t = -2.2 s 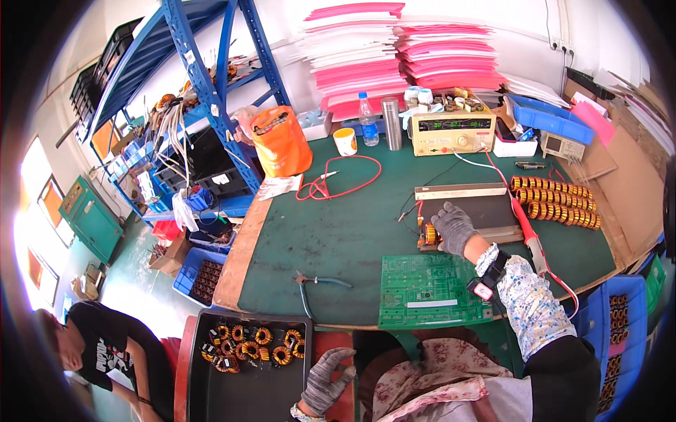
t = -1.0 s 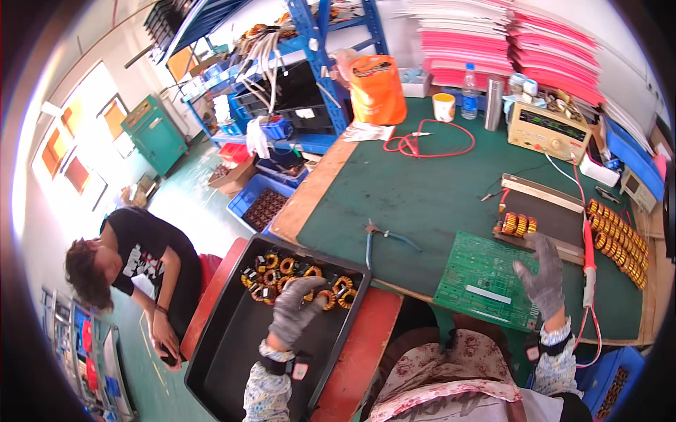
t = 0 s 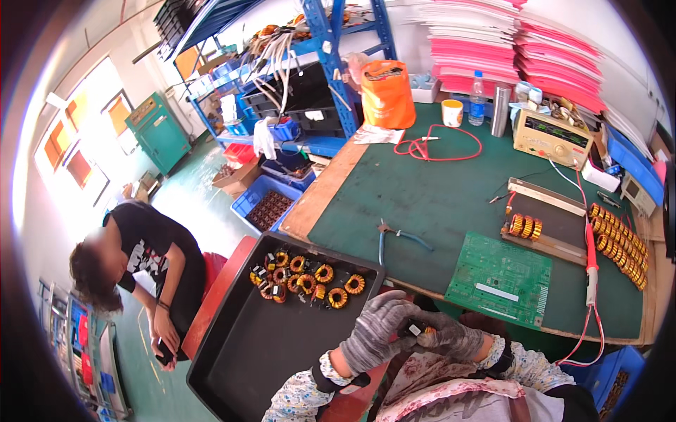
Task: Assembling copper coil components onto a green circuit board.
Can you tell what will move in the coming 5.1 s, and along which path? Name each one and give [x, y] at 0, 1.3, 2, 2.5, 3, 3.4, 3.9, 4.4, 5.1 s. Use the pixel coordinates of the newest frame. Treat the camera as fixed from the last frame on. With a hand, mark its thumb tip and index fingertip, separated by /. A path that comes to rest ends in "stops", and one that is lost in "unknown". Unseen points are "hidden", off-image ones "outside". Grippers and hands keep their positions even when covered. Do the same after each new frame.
yellow copper-wound ring coil: [421, 332] [543, 232] stops
yellow copper-wound ring coil: [320, 292] [320, 300] [465, 311] [552, 250] [552, 236] stops
yellow copper-wound ring coil: [337, 299] [337, 299] [337, 307] [337, 311] [329, 306] [447, 317] [561, 245] [560, 239] [560, 239]
yellow copper-wound ring coil: [355, 284] [355, 284] [355, 284] [355, 284] [355, 284] [355, 284] [355, 284] [360, 296] [450, 309]
left hand: [414, 335]/[418, 309] [330, 317]/[325, 286] [362, 320]/[371, 299] [335, 325]/[339, 301] [333, 316]/[327, 292] [432, 326]/[451, 296] [345, 297]/[335, 273] [361, 304]/[351, 292] [348, 294]/[333, 265]
right hand: [421, 336]/[401, 317] [541, 261]/[552, 234] [456, 328]/[437, 306] [543, 257]/[555, 232] [540, 251]/[551, 219] [449, 330]/[433, 315] [554, 256]/[564, 229] [549, 255]/[562, 228] [453, 320]/[441, 303]

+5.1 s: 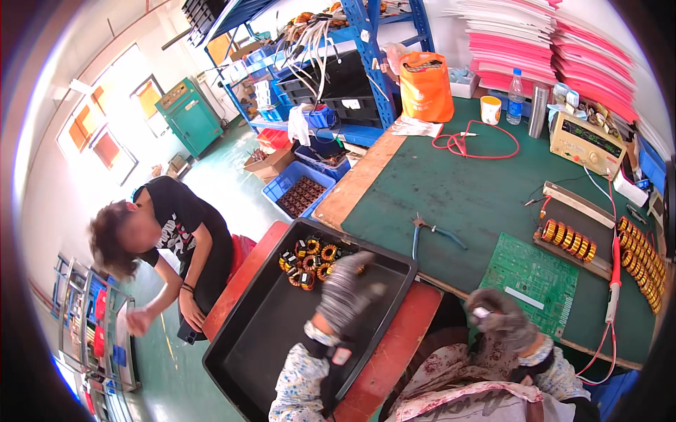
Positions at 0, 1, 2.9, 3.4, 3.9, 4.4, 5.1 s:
red and white test probe: [615, 276] [615, 276] [615, 276] [615, 276] [615, 276] [615, 276] [609, 300]
yellow copper-wound ring coil: [483, 313] [592, 257] [599, 255] stops
yellow copper-wound ring coil: hidden [357, 307] [606, 259] stops
yellow copper-wound ring coil: hidden [361, 293] [363, 299] [458, 339] [621, 277] [605, 263] [606, 263]
left hand: [380, 287]/[368, 256] [358, 306]/[363, 290] [376, 310]/[365, 297] [434, 341]/[440, 316] [436, 344]/[443, 336] [429, 341]/[434, 331] [480, 307]/[490, 277]
right hand: [483, 324]/[472, 305] [587, 268]/[596, 239] [519, 302]/[523, 281] [475, 323]/[441, 322] [612, 281]/[625, 264] [601, 275]/[607, 248] [595, 293]/[599, 278]

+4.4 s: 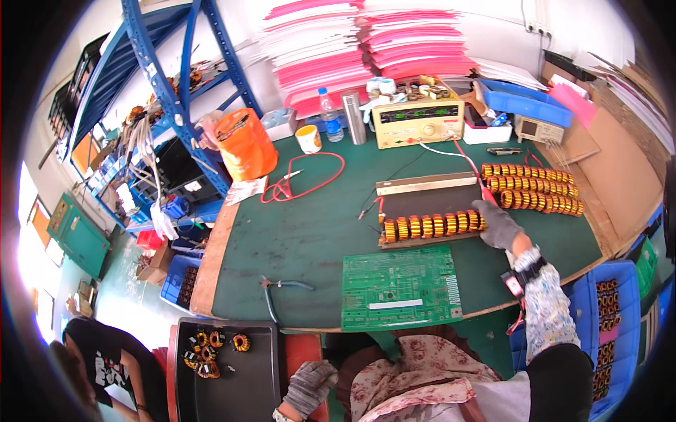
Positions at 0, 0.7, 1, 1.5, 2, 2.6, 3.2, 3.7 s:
red and white test probe: [489, 197] [514, 241] [513, 250] [511, 273] [506, 270] stops
left hand: [335, 377]/[333, 367] [368, 325]/[360, 297] [370, 332]/[365, 304] [346, 332]/[346, 310] [357, 347]/[357, 343] [338, 325]/[344, 329] [364, 314]/[372, 317] [362, 301]/[374, 296]
right hand: [486, 230]/[480, 203] [493, 245]/[490, 230] [523, 268]/[513, 260] [524, 303]/[525, 293] stops

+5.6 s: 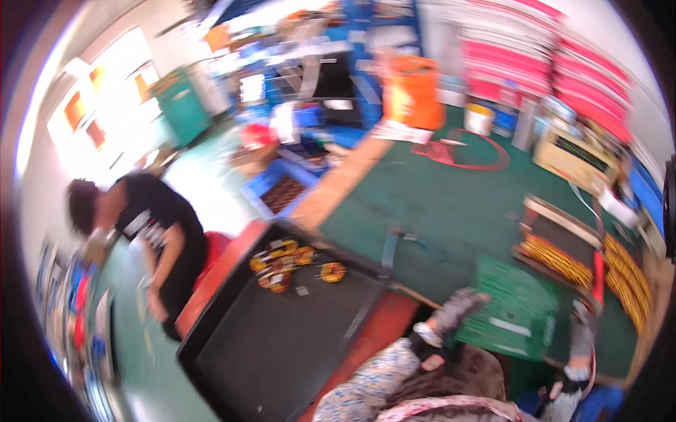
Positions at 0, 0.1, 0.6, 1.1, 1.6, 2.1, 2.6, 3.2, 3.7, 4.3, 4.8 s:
yellow copper-wound ring coil: [585, 275] [585, 275] [585, 275] [585, 275] [585, 275] [585, 275] [585, 275] [584, 301] [551, 325] [618, 304] [609, 299]
yellow copper-wound ring coil: hidden [564, 318] [556, 328] [547, 328] [615, 296] [606, 297] [606, 294] stops
left hand: [470, 313]/[483, 297] [468, 300]/[474, 292] [476, 299]/[483, 295] [476, 296]/[484, 293] [472, 299]/[476, 298] [470, 297]/[475, 297] [471, 295]/[475, 293] [473, 297]/[477, 294] [473, 297]/[479, 292] [468, 296]/[473, 293] [468, 294]/[471, 293]
right hand: [580, 308]/[586, 294] [552, 328]/[566, 308] [549, 322]/[548, 319] [528, 337]/[541, 317] [605, 302]/[621, 287] [593, 301]/[607, 286] [593, 304]/[611, 285] [570, 303]/[578, 292] [541, 321]/[547, 315] [604, 307]/[622, 295] [596, 304]/[611, 289]

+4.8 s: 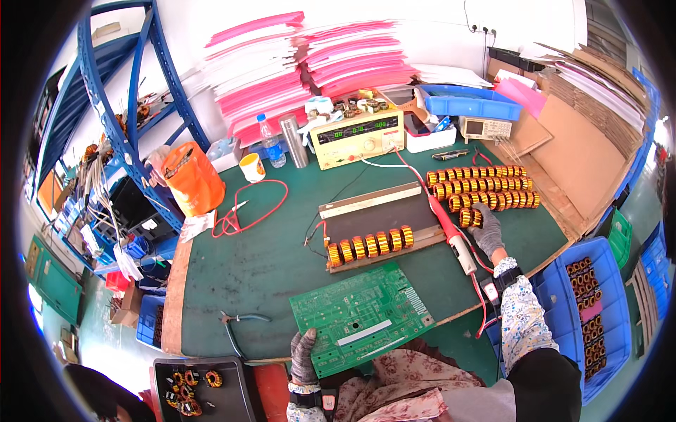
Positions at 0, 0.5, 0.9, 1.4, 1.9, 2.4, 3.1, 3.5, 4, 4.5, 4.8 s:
yellow copper-wound ring coil: [396, 239] [396, 239] [396, 239] [396, 239] [396, 239] [396, 239] [416, 290] [402, 298] [470, 243] [491, 215] [492, 218]
yellow copper-wound ring coil: [408, 236] [408, 236] [424, 269] [403, 302] [485, 223] stops
right hand: [469, 229]/[475, 206] [424, 241]/[423, 213] [421, 272]/[421, 261] [401, 305]/[401, 295] [478, 228]/[489, 209] [481, 229]/[487, 203] [413, 288]/[412, 280] [402, 299]/[401, 288] [458, 251]/[469, 231] [488, 229]/[491, 201] [424, 245]/[421, 214]

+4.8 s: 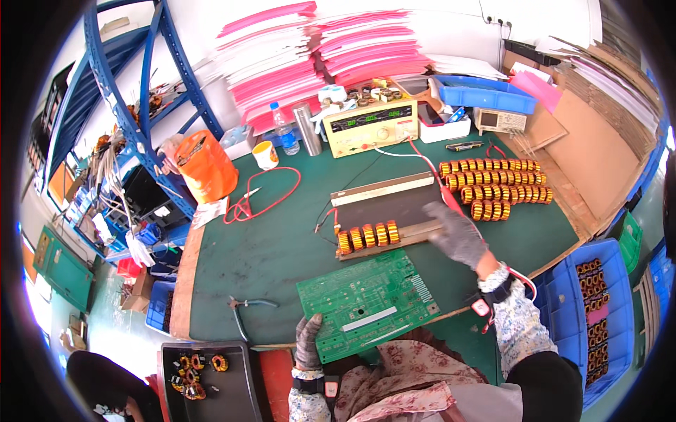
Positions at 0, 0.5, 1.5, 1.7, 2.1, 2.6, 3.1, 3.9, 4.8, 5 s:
yellow copper-wound ring coil: [381, 234] [381, 234] [381, 234] [381, 234] [381, 234] [381, 234] [395, 241] [408, 291] [521, 212] [521, 211]
yellow copper-wound ring coil: [393, 232] [426, 268] [415, 294] [425, 284] [517, 210] [505, 208] [514, 210] stops
right hand: [434, 235]/[432, 204] [422, 269]/[420, 260] [410, 309]/[408, 287] [421, 302]/[421, 275] [517, 219]/[522, 198] [496, 220]/[504, 195] [392, 248]/[393, 228] [409, 296]/[409, 283] [517, 221]/[523, 199] [517, 223]/[526, 200]

